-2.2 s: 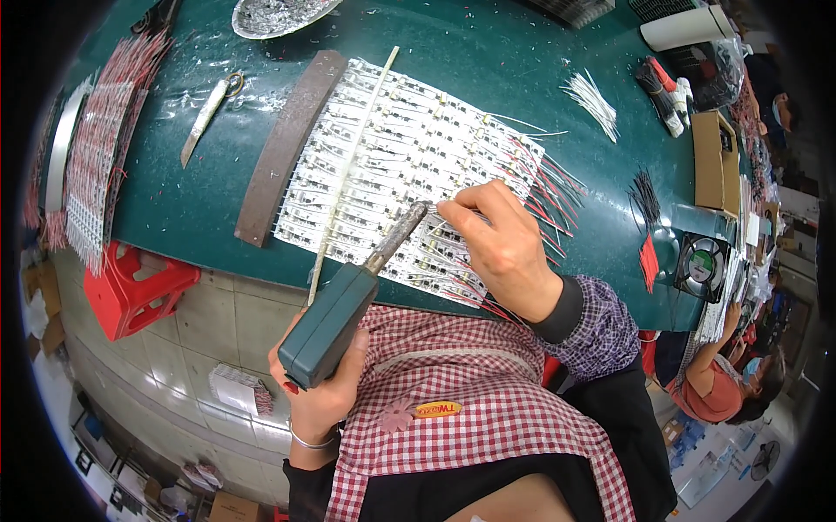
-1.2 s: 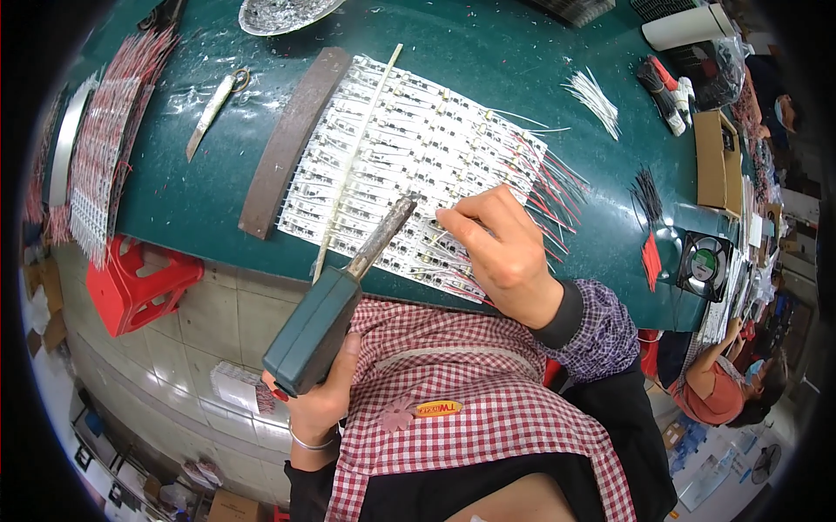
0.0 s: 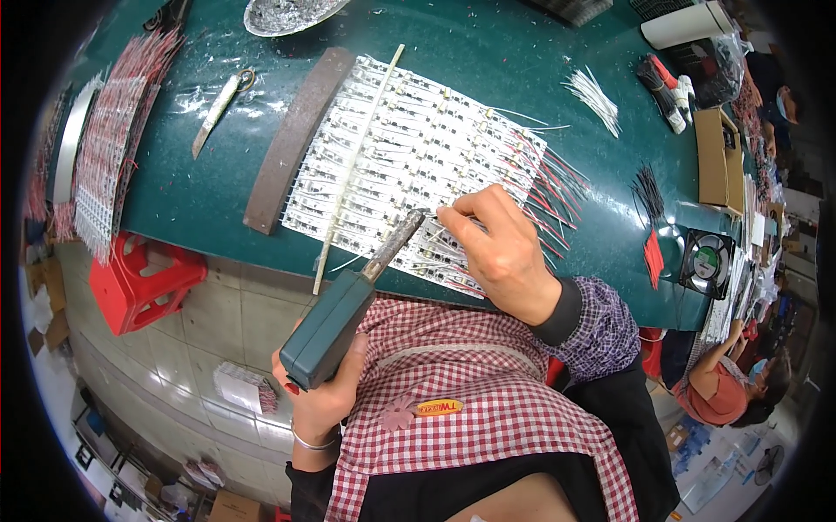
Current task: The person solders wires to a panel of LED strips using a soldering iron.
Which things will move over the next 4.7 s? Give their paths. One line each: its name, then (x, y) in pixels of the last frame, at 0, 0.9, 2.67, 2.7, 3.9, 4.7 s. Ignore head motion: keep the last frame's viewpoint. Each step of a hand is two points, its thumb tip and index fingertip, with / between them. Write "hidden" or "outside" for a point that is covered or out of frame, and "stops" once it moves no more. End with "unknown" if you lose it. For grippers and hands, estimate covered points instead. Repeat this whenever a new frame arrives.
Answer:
dark green soldering gun: (337, 317) (202, 189) (169, 196) (166, 200) (273, 283) (277, 319)
small bunch of white wires: (435, 215) hidden hidden hidden (430, 256) (419, 277)
left hand: (360, 338)/(346, 326) (219, 216)/(229, 210) (194, 214)/(207, 205) (188, 224)/(200, 211) (324, 314)/(300, 277) (328, 346)/(291, 302)
right hand: (473, 236)/(446, 212) (473, 235)/(456, 217) (508, 223)/(500, 213) (494, 228)/(484, 217) (453, 266)/(446, 248) (444, 280)/(434, 266)

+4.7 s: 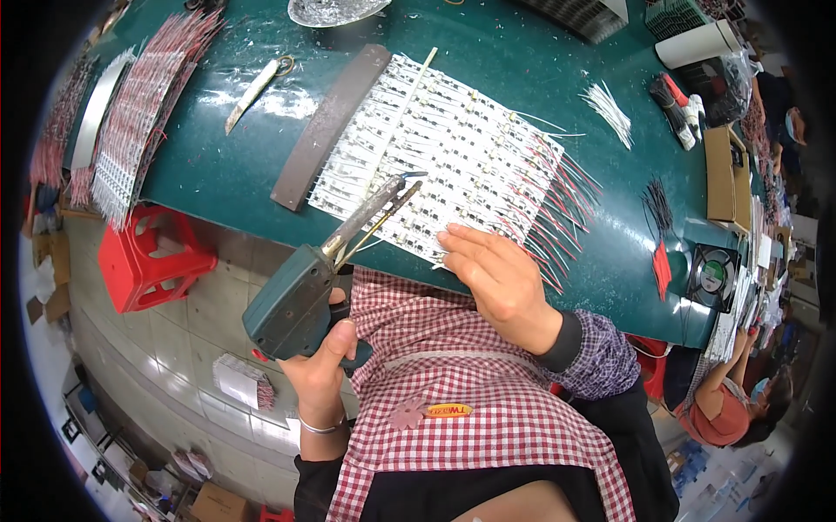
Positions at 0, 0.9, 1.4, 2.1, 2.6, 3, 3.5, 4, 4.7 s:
dark green soldering gun: (295, 295) (294, 302) (298, 305) (291, 286) (296, 295) (308, 284) (273, 293) (315, 319) (356, 324)
small bunch of white wires: (439, 266) (444, 299) (439, 281) (441, 266) hidden hidden hidden (454, 233) (451, 225)
left hand: (344, 326)/(311, 280) (345, 330)/(311, 289) (348, 327)/(324, 301) (338, 308)/(318, 284) (348, 312)/(327, 290) (360, 302)/(341, 280) (335, 312)/(302, 278) (352, 342)/(324, 311) (375, 339)/(360, 327)
right hand: (463, 271)/(455, 256) (460, 300)/(459, 290) (460, 281)/(452, 268) (458, 265)/(456, 260) (451, 273)/(449, 268) (458, 279)/(456, 275) (523, 255)/(520, 253) (475, 235)/(469, 227) (486, 237)/(466, 221)

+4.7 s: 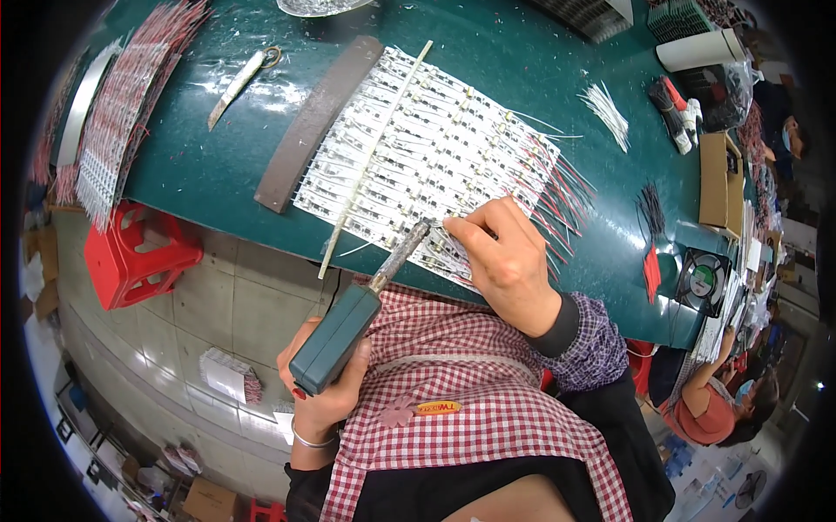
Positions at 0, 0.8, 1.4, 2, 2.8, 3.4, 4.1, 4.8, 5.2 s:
dark green soldering gun: (344, 328) (323, 341) (335, 341) (320, 351) (332, 355) (335, 354) (182, 248) (207, 108) (207, 106)
small bunch of white wires: (441, 227) (437, 241) (432, 239) (434, 243) (426, 251) (427, 251) (562, 230) (645, 218) (614, 133)
left hand: (363, 342)/(348, 330) (349, 356)/(333, 338) (356, 357)/(341, 344) (347, 364)/(331, 347) (353, 368)/(338, 355) (355, 367)/(342, 359) (206, 273)/(218, 255) (206, 120)/(190, 163) (208, 120)/(177, 162)
right hand: (477, 239)/(458, 224) (473, 253)/(455, 236) (465, 252)/(449, 239) (465, 254)/(451, 242) (458, 260)/(444, 251) (461, 261)/(445, 249) (486, 266)/(479, 264) (652, 231)/(654, 229) (622, 141)/(624, 133)

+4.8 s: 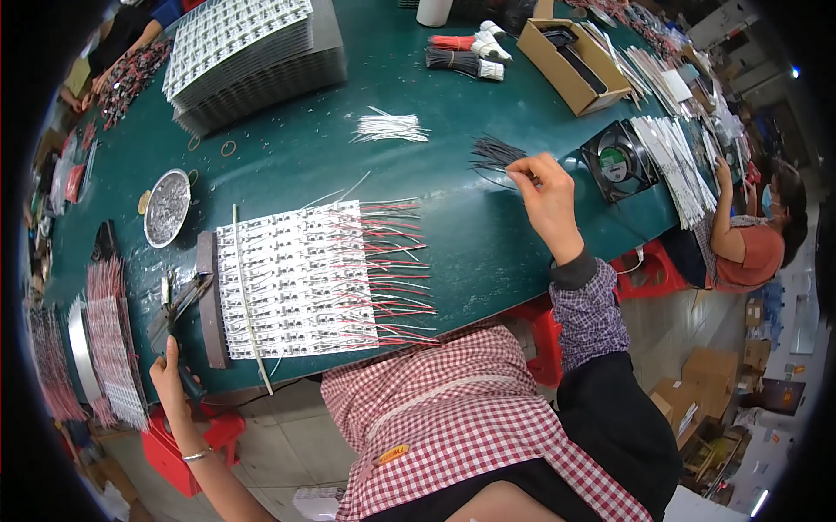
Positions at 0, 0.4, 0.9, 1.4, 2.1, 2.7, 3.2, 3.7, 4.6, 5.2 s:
dark green soldering gun: (163, 326) (164, 323) (157, 327) (159, 409) (184, 370) (190, 458) (199, 485) (201, 473) (198, 406) (214, 324)
small bunch of white wires: (499, 170) (407, 136) (391, 152) stops
small bunch of black wires: (494, 150) (494, 150) (494, 150) (490, 153) hidden hidden hidden hidden hidden (316, 205)
left hand: (167, 335)/(177, 365) (170, 332)/(169, 368) (162, 342)/(170, 362) (178, 424)/(181, 398) (211, 380)/(197, 361) (212, 464)/(211, 439) (229, 491)/(216, 458) (228, 480)/(218, 449) (225, 414)/(218, 389) (244, 337)/(221, 305)
right hand: (514, 174)/(516, 170) (416, 136)/(412, 128) (516, 148)/(513, 139) (503, 151)/(500, 142) (491, 139)/(494, 123) (413, 114)/(405, 105) (342, 136)/(327, 128) (347, 137)/(330, 129) (380, 133)/(360, 125) (360, 194)/(344, 190)

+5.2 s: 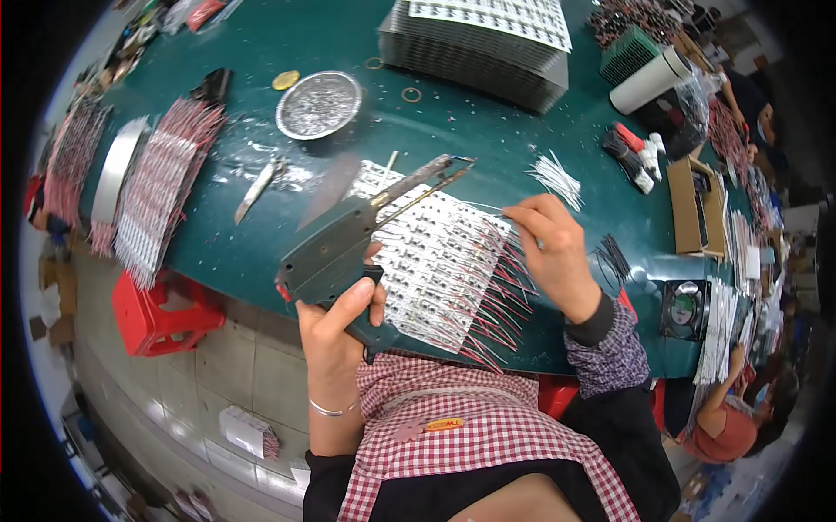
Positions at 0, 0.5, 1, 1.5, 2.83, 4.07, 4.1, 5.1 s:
dark green soldering gun: (332, 251) (339, 268) (365, 272) (374, 267) (360, 291) (346, 296) (345, 297) (350, 305)
small bunch of black wires: (507, 218) (455, 217) (454, 218) (451, 218) (447, 229) (446, 236) stops
left hand: (364, 284)/(347, 236) (371, 289)/(351, 266) (380, 294)/(368, 278) (392, 283)/(380, 276) (379, 311)/(361, 298) (367, 314)/(352, 305) (367, 315)/(352, 305) (368, 323)/(357, 312)
right hand: (522, 223)/(513, 212) (472, 222)/(459, 209) (471, 232)/(461, 212) (469, 232)/(461, 210) (467, 244)/(456, 221) (466, 250)/(456, 227) (466, 252)/(455, 228) (468, 251)/(448, 228)

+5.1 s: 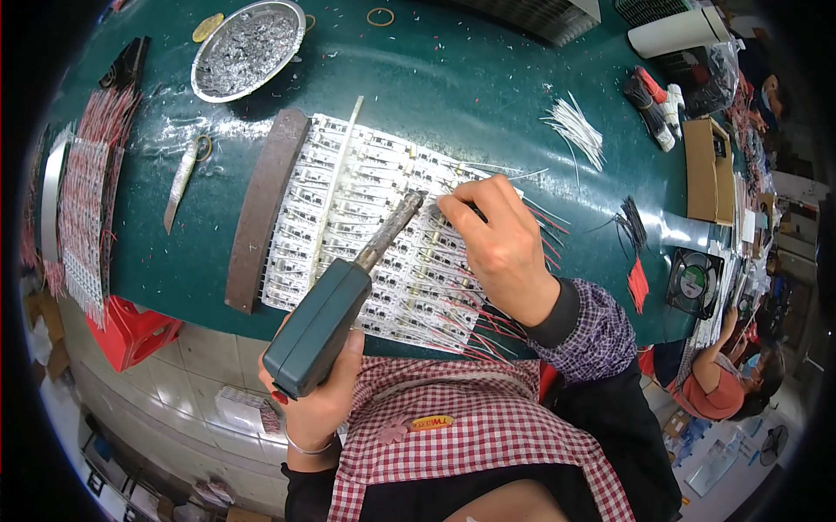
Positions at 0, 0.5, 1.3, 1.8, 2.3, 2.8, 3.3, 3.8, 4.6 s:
dark green soldering gun: (327, 316) (325, 313) (324, 314) (316, 320) (325, 325) (333, 321) (321, 329) (325, 328) (312, 327)
small bunch of black wires: (440, 210) (444, 213) (438, 212) (438, 223) (435, 224) stops
right hand: (472, 225)/(447, 199) (470, 231)/(455, 204) (463, 229)/(450, 202) (462, 244)/(452, 218) (463, 240)/(446, 219) (458, 248)/(446, 220) stops

